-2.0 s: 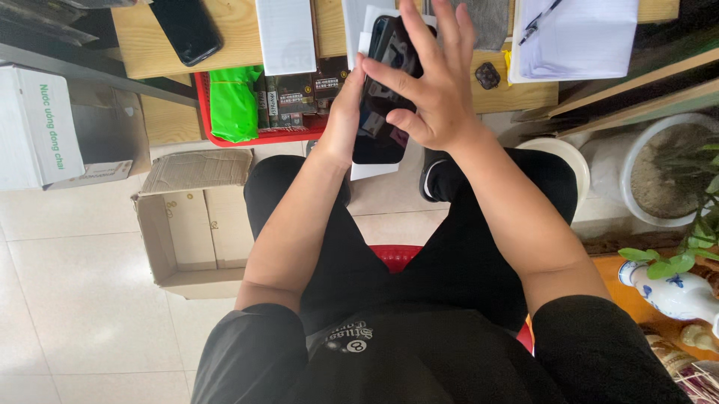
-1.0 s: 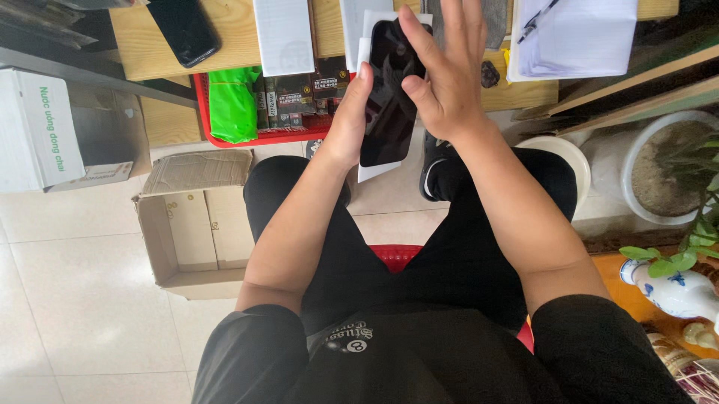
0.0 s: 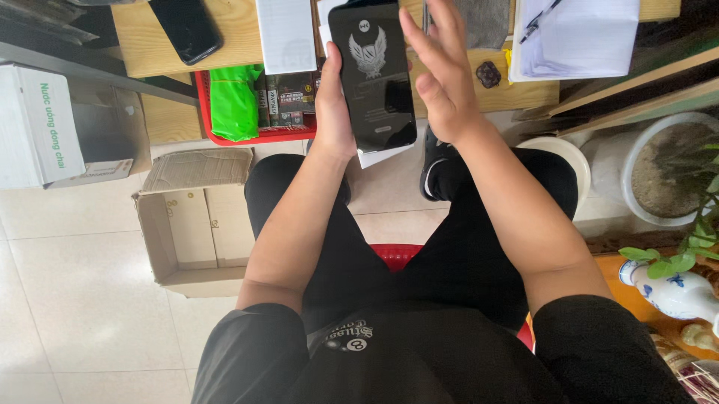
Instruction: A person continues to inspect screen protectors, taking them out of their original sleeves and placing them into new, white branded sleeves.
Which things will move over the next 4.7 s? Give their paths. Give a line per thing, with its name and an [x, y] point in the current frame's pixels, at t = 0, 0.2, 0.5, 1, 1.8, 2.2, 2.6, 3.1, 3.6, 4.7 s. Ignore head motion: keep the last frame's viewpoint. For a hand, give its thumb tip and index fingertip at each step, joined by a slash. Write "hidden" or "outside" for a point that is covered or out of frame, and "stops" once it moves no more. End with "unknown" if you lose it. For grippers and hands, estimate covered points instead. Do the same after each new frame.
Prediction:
black screen protector with eagle logo: [374, 76] [355, 69] [338, 62] [298, 52] [317, 42] [303, 40] [307, 41] [327, 47] [357, 66] [369, 71]
white branded paper sleeve: [371, 90] [353, 82] [336, 78] [299, 67] [319, 68] [308, 66] [307, 66] [320, 74] [342, 83] [359, 87]
left hand: [332, 50]/[372, 34] [313, 39]/[370, 18] [292, 34]/[366, 18] [244, 32]/[288, 6] [258, 33]/[311, 13] [242, 32]/[291, 11] [245, 34]/[297, 11] [270, 29]/[314, 13] [342, 38]/[358, 38] [353, 58]/[396, 51]
right hand: [423, 84]/[402, 21] [419, 92]/[385, 39] [412, 102]/[373, 60] [406, 120]/[358, 92] [385, 151]/[354, 99] [400, 127]/[375, 67] [390, 142]/[367, 78] [383, 169]/[347, 112] [391, 158]/[348, 114] [417, 101]/[398, 36]

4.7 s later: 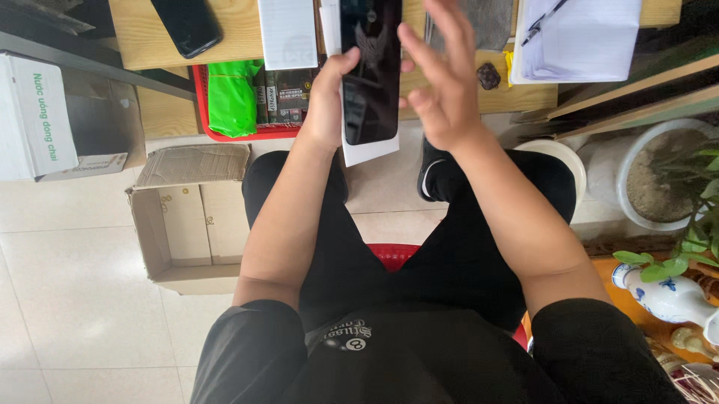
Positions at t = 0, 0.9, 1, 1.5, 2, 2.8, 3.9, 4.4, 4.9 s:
black screen protector with eagle logo: [372, 70] [381, 79] [382, 81] [364, 71] [374, 75] [390, 95] [445, 59] [443, 72] [441, 73]
white branded paper sleeve: [362, 85] [372, 92] [374, 92] [358, 85] [367, 89] [382, 98] [375, 64] [377, 70] [378, 70]
left hand: [356, 56]/[399, 49] [355, 46]/[400, 47] [358, 49]/[408, 54] [334, 30]/[390, 40] [347, 38]/[392, 37] [373, 59]/[407, 60] [382, 59]/[386, 28] [394, 61]/[401, 46] [390, 63]/[396, 41]
right hand: [421, 100]/[403, 34] [415, 93]/[395, 34] [426, 82]/[411, 19] [390, 142]/[367, 76] [377, 146]/[346, 92] [428, 85]/[417, 15] [495, 15]/outside [496, 27]/[422, 20] [499, 32]/[432, 10]

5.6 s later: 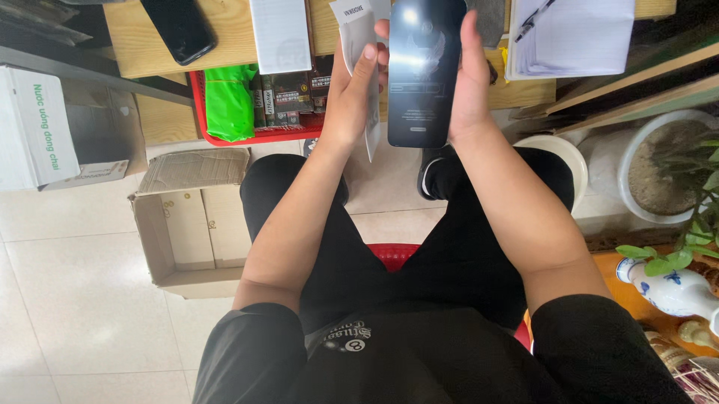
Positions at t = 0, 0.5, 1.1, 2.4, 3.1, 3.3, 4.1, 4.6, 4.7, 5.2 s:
black screen protector with eagle logo: [424, 70] [422, 72] [422, 74] [426, 73] [429, 78] [429, 76] [377, 59] stops
white branded paper sleeve: [363, 70] [363, 70] [365, 69] [367, 70] [370, 73] [369, 73] [365, 82] stops
left hand: [372, 52]/[381, 39] [371, 51]/[376, 48] [370, 54]/[373, 38] [374, 54]/[386, 40] [376, 64]/[385, 45] [382, 62]/[387, 36] [353, 58]/[397, 37] [343, 66]/[401, 44] [342, 63]/[402, 46] [337, 54]/[397, 35]
right hand: [473, 22]/[396, 22] [470, 31]/[399, 20] [466, 42]/[421, 13] [480, 23]/[398, 33] [486, 38]/[421, 11] [480, 37]/[430, 8] [425, 35]/[418, 33] [432, 51]/[454, 82] [430, 57]/[453, 84] [417, 48]/[440, 79]

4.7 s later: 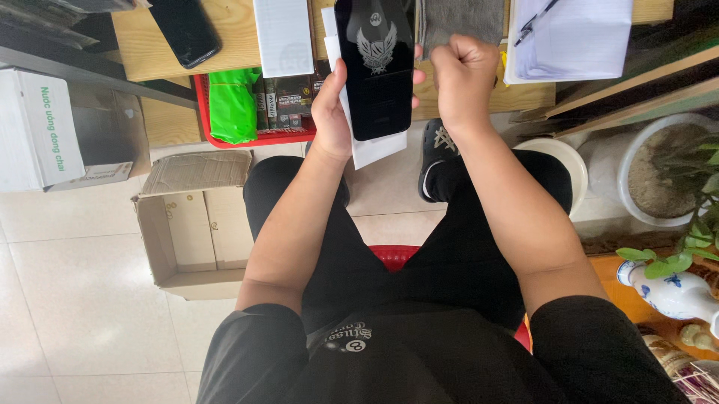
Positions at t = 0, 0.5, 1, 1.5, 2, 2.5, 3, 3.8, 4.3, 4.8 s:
black screen protector with eagle logo: [377, 65] [376, 66] [377, 65] [400, 57] [428, 66] [415, 82] [454, 39] [440, 43] [430, 52] [398, 40]
white branded paper sleeve: [366, 88] [366, 88] [364, 87] [381, 76] [385, 76] [380, 105] [380, 98] [384, 77] [393, 85] [382, 106]
left hand: [344, 65]/[402, 49] [339, 57]/[398, 39] [343, 62]/[399, 64] [390, 75]/[406, 37] [380, 63]/[393, 61] [375, 55]/[365, 84] [389, 70]/[384, 84] [394, 77]/[398, 71] [403, 84]/[403, 81] [393, 69]/[394, 78]
right hand: [430, 60]/[452, 87] [417, 52]/[440, 82] [414, 49]/[431, 74] [414, 64]/outside [461, 20]/outside [433, 57]/[417, 12] outside/[484, 1] outside/[493, 11] [475, 8]/[493, 2] [416, 70]/[410, 25]

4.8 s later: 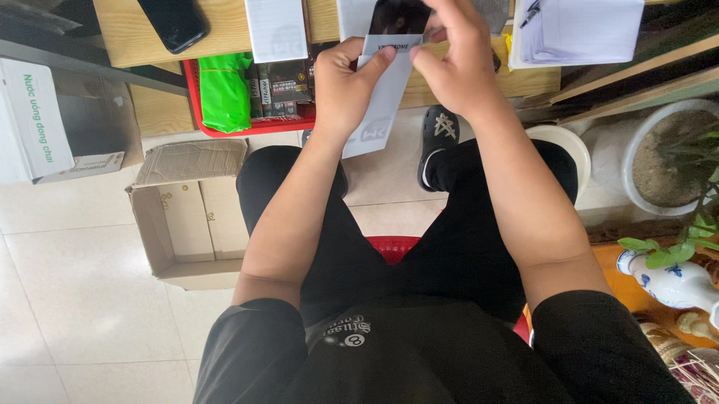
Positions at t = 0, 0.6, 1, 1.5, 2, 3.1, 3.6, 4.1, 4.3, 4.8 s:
white branded paper sleeve: [381, 94] [380, 95] [393, 81] [393, 86] [383, 74] [408, 69] [412, 71] [388, 97] [381, 97] [330, 61]
left hand: [392, 54]/[393, 64] [383, 48]/[389, 47] [397, 59]/[391, 49] [402, 66]/[402, 54] [386, 45]/[386, 40] [393, 46]/[379, 59] [408, 62]/[394, 63] [381, 40]/[378, 63] [362, 31]/[366, 65] outside/[281, 16]
right hand: [416, 56]/[411, 6] [398, 69]/[385, 32] [403, 54]/[405, 27] [405, 56]/[404, 33] [392, 58]/[398, 8] [409, 41]/[400, 41] [447, 2]/[462, 30] [401, 33]/[408, 52] [413, 25]/[418, 50] [361, 108]/[367, 131]

